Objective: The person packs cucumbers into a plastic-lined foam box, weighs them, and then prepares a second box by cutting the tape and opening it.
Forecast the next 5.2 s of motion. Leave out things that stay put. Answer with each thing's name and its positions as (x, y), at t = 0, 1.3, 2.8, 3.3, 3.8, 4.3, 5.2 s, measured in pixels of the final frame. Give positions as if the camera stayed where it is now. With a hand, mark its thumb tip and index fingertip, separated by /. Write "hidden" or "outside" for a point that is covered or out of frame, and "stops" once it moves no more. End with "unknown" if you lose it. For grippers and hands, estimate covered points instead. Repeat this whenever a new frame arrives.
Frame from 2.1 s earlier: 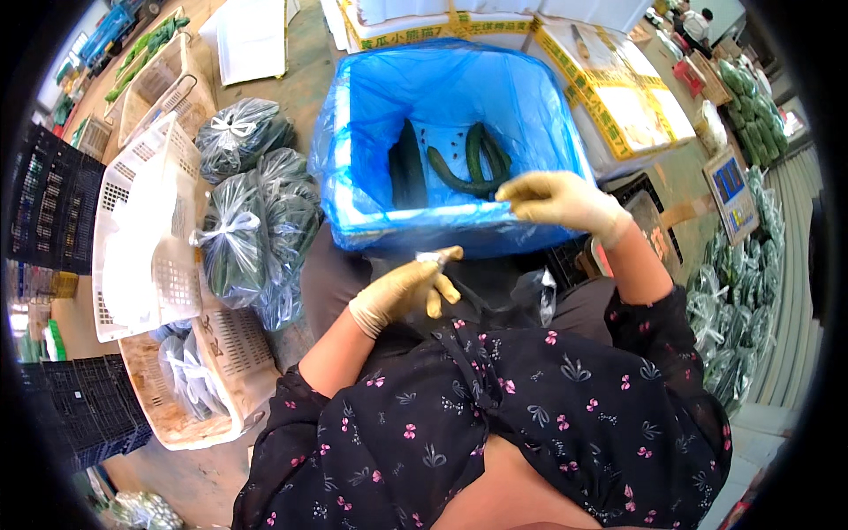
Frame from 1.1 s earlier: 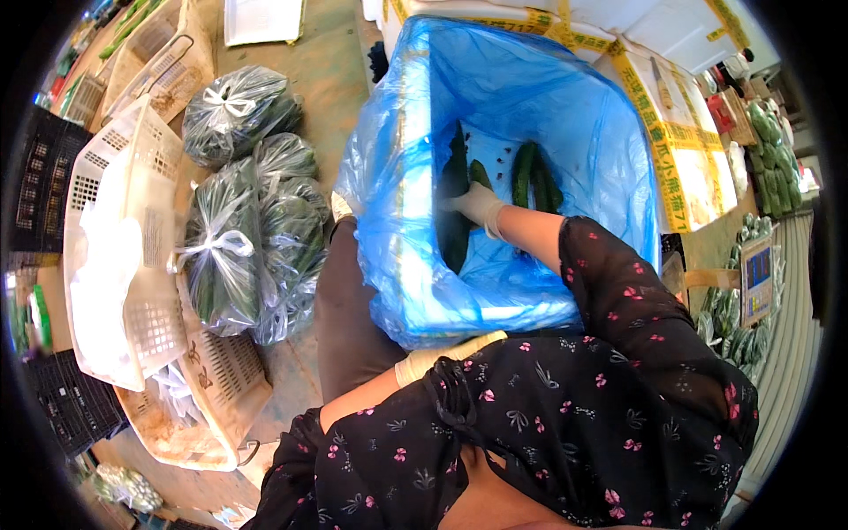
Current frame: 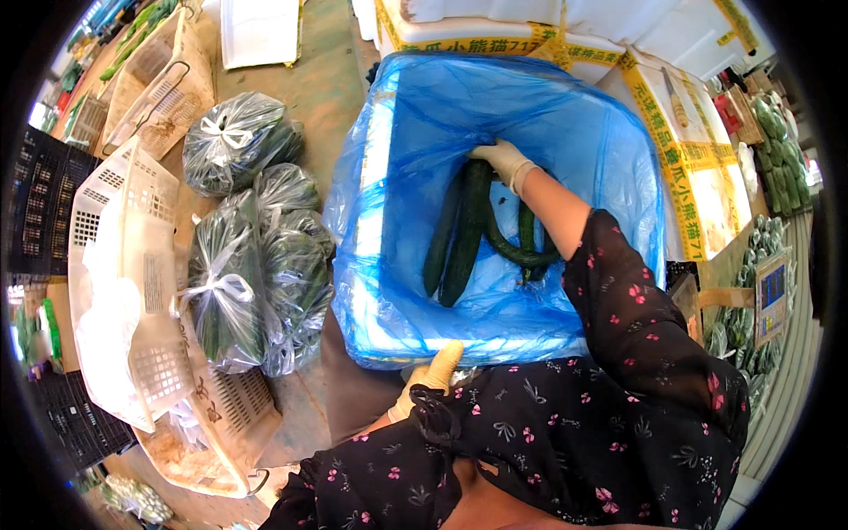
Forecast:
clear plastic bag: (464, 376) (555, 415) (501, 391) (490, 385) (505, 405) (500, 429) (492, 386)
long thick cucumber: (468, 232) (728, 431) hidden hidden hidden hidden hidden
long straight cucumber: (441, 238) (441, 238) (441, 238) (482, 207) (752, 259) (527, 374) hidden
left hand: (448, 342)/(459, 347) (454, 393)/(490, 384) (470, 383)/(499, 385) (462, 375)/(491, 384) (438, 366)/(478, 358) (445, 400)/(494, 369) (477, 401)/(492, 401)
right hand: (467, 148)/(480, 146) (737, 354)/(734, 315) (497, 248)/(485, 244) (484, 228)/(467, 212) (804, 257)/(795, 208) (515, 387)/(514, 361) (565, 227)/(570, 222)

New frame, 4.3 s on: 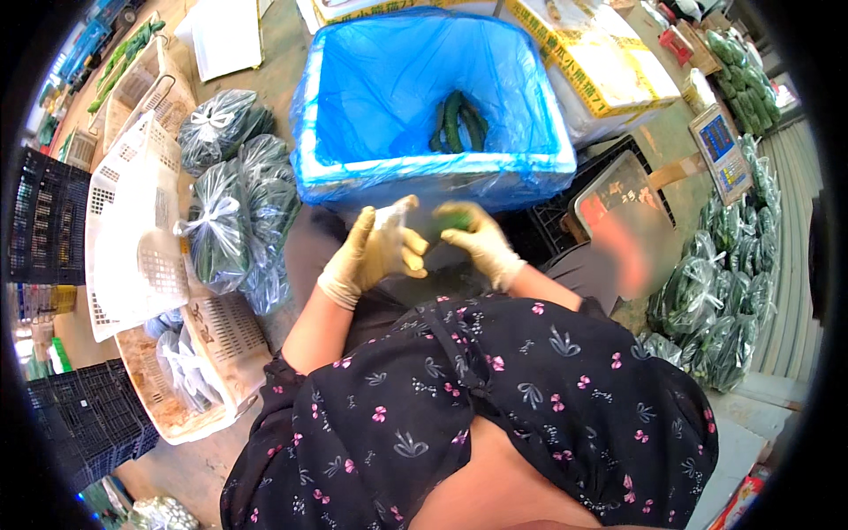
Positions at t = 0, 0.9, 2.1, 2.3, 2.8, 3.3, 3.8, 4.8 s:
foam box with blue plastic liner: (432, 109) (428, 133) (427, 132) (424, 126) (406, 109) (395, 120) (394, 130) (381, 114)
clear plastic bag: (431, 258) (421, 232) (419, 229) (422, 230) (434, 251) (400, 240) stops
left hand: (359, 205)/(412, 206) (394, 220)/(421, 239) (392, 216)/(418, 239) (385, 213)/(414, 234) (401, 240)/(413, 244) (347, 260)/(343, 236) (256, 321)/(261, 310) (147, 150)/(149, 147)
right hand: (447, 236)/(444, 219) (485, 132)/(492, 130) (511, 161)/(519, 157) (537, 154)/(538, 154) (507, 178)/(493, 156) (506, 181)/(489, 158) (496, 224)/(475, 204) (481, 213)/(464, 195)

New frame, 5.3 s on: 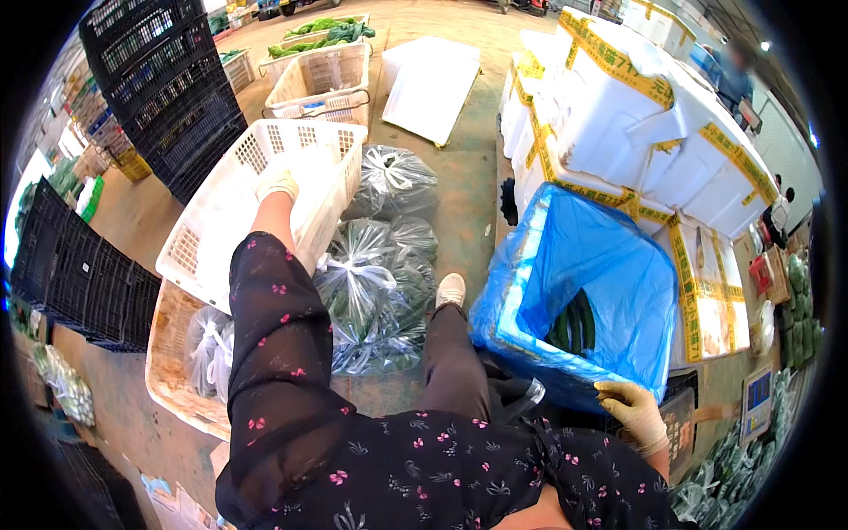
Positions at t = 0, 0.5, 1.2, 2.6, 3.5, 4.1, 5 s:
clear plastic bag: hidden hidden hidden (425, 278) (551, 440) (628, 420) (638, 440)
left hand: (287, 179)/(282, 177) (281, 151)/(284, 173) (283, 161)/(278, 158) (258, 176)/(252, 162) (590, 418)/(584, 423) (581, 368)/(570, 393) (582, 520)/(593, 503)
right hand: (607, 404)/(602, 388) (596, 407)/(589, 390) (601, 392)/(596, 376) (503, 317)/(492, 308) (610, 462)/(615, 430) (665, 446)/(675, 433) (631, 451)/(668, 399)

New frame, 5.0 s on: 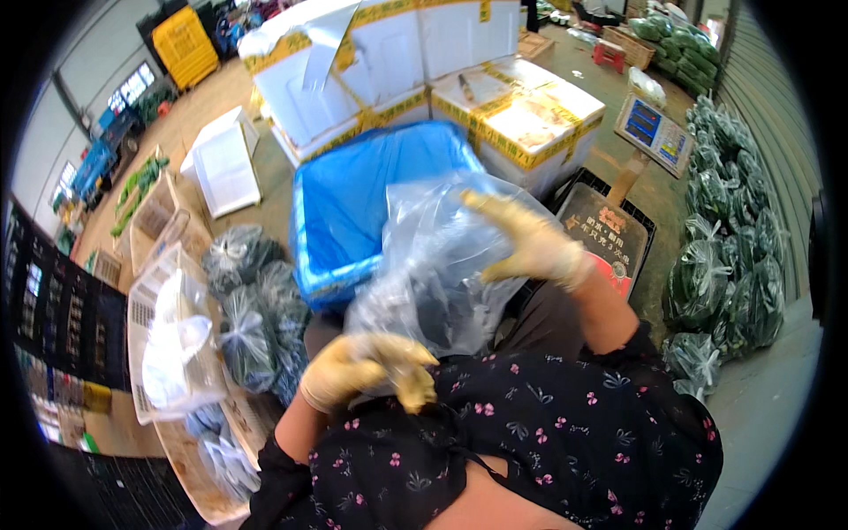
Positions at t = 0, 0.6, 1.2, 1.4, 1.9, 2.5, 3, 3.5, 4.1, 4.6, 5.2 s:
clear plastic bag: (431, 272) (410, 318) (427, 300) (430, 298) (436, 293) (424, 316) (427, 324) (427, 325) (418, 319) (409, 305) (393, 295)
slender cucumber with stem: hidden (415, 229) (415, 229) (414, 229) (410, 212) (429, 125) (433, 226) (470, 251) (542, 121) (532, 114) (528, 119)
thick pale-tipped cucumber: hidden (430, 218) (430, 218) (430, 219) (425, 198) (467, 112) (439, 197) (449, 241) (534, 130) (543, 132) (432, 246)
left hand: (365, 371)/(420, 353) (366, 292)/(405, 314) (413, 291)/(431, 300) (416, 293)/(429, 294) (416, 285)/(436, 296) (387, 277)/(419, 287) (413, 282)/(433, 258) (438, 292)/(427, 259) (358, 332)/(380, 337) (356, 313)/(381, 307) (368, 300)/(401, 301)
right hand: (487, 283)/(473, 216) (448, 224)/(440, 222) (432, 240)/(432, 226) (428, 241)/(430, 227) (428, 218)/(424, 206) (484, 114)/(479, 91) (482, 197)/(461, 175) (463, 220)/(449, 211) (525, 119)/(531, 107) (527, 106)/(532, 96) (413, 239)/(424, 232)

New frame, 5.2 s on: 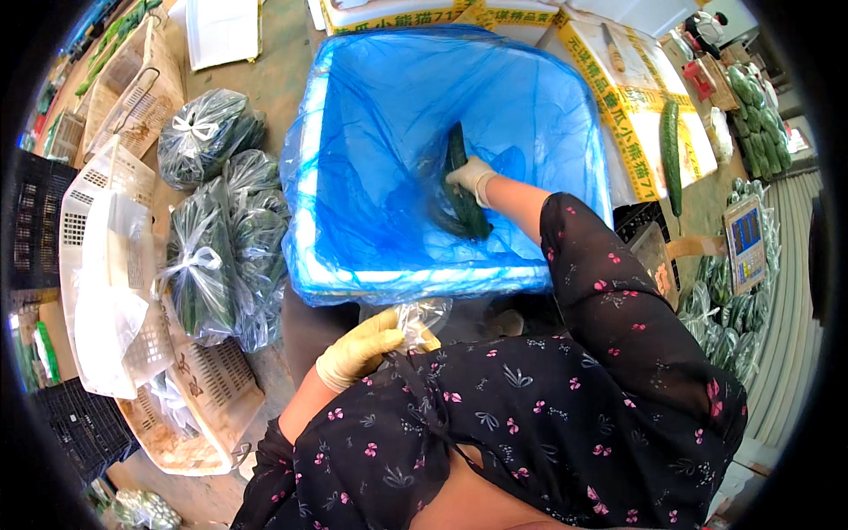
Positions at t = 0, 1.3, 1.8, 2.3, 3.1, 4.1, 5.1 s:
clear plastic bag: (431, 321) (418, 351) (524, 514) outside hidden (698, 509) (635, 468)
thick pale-tipped cucumber: (464, 199) (532, 134) (665, 339) (450, 302) (723, 386) (674, 507) hidden
curved cucumber: (453, 223) (521, 164) (641, 371) hidden hidden hidden hidden
left hand: (399, 336)/(432, 317) (388, 330)/(424, 302) (442, 383)/(493, 317) outside/(464, 468) unknown
right hand: (444, 181)/(458, 173) (543, 155)/(505, 139) (652, 369)/(629, 278) (399, 369)/(395, 328) (541, 481)/(537, 454) (727, 505)/(729, 497) (668, 383)/(672, 369)

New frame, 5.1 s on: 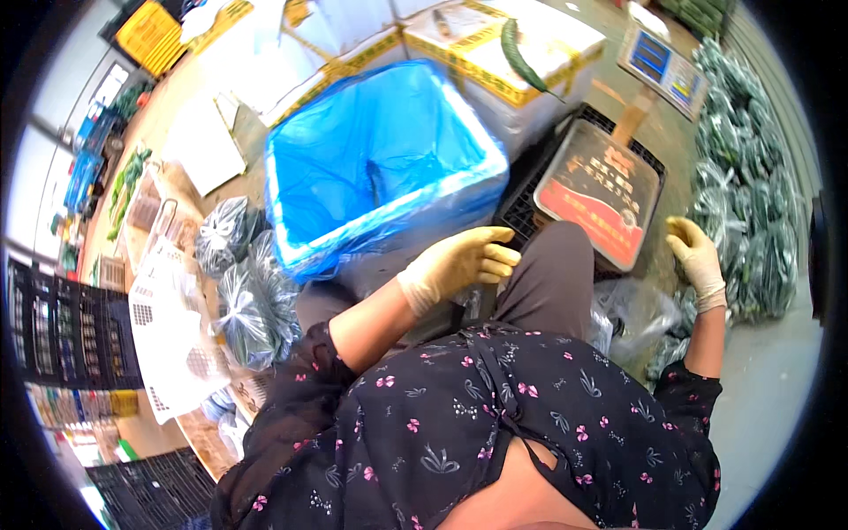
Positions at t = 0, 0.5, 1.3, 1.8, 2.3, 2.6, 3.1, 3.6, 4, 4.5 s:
long blemished cucumber: (375, 183) (375, 183) (371, 178) (375, 150) (475, 131) (483, 203) (452, 213) (510, 116) (545, 46) (514, 39)
left hand: (491, 242)/(514, 245) (426, 258)/(440, 258) (416, 251)/(436, 254) (347, 204)/(342, 200) (376, 212)/(385, 195) (420, 235)/(422, 232) (342, 181)/(346, 166) (344, 250)/(352, 242) (285, 277)/(288, 269) (284, 269)/(287, 268)
right hand: (669, 241)/(668, 226) (366, 191)/(366, 192) (371, 183)/(364, 183) (370, 167)/(354, 160) (543, 84)/(520, 87) (548, 158)/(507, 171) (546, 218)/(530, 198) (579, 155)/(572, 139) (572, 63)/(571, 60) (529, 82)/(534, 66)

